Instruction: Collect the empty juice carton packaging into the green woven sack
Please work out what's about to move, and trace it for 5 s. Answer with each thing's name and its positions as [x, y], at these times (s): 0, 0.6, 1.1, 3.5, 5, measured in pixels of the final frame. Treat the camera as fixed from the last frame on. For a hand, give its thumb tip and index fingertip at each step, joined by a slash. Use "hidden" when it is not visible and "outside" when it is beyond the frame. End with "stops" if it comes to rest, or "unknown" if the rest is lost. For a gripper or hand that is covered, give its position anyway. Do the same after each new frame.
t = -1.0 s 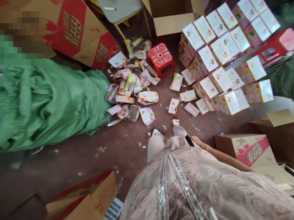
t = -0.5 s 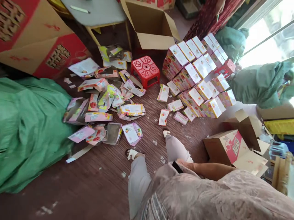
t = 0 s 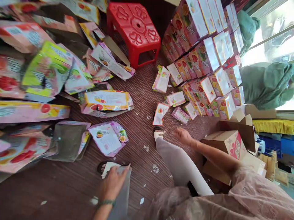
red-orange juice carton: [160, 114] [158, 115] [142, 113] [139, 115] [151, 109]
flattened green and white juice carton: [175, 99] [175, 99] [166, 99] [172, 101] [150, 118]
small packaging scrap: hidden hidden [183, 101] [204, 89] [174, 95]
left hand: [129, 166]/[121, 169] [156, 124]/[149, 117] [137, 119]/[127, 111] [141, 119]/[132, 111] [152, 116]/[148, 113]
right hand: [174, 135]/[176, 136] [174, 106]/[173, 100] [165, 96]/[164, 95] [198, 90]/[197, 92] [158, 115]/[158, 115]

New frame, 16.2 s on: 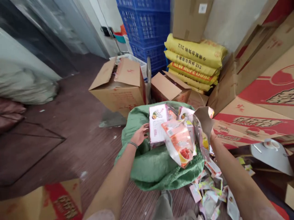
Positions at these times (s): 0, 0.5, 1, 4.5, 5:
green woven sack: [158, 160] [146, 155] [159, 133] [146, 131] [153, 144]
purple and white juice carton: [158, 123] [149, 123] stops
yellow and white juice carton: hidden [199, 129] [184, 126] [193, 119] [193, 119]
left hand: [148, 130]/[149, 125] [148, 113]/[136, 106] [144, 86]/[144, 92] unknown

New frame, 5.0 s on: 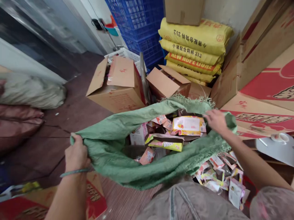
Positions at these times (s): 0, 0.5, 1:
green woven sack: [149, 147] [144, 143] [153, 142]
flattened green and white juice carton: [165, 144] [165, 144] [155, 134]
right hand: [205, 115]/[205, 113] [156, 118]/[154, 112] [151, 155]/[148, 143]

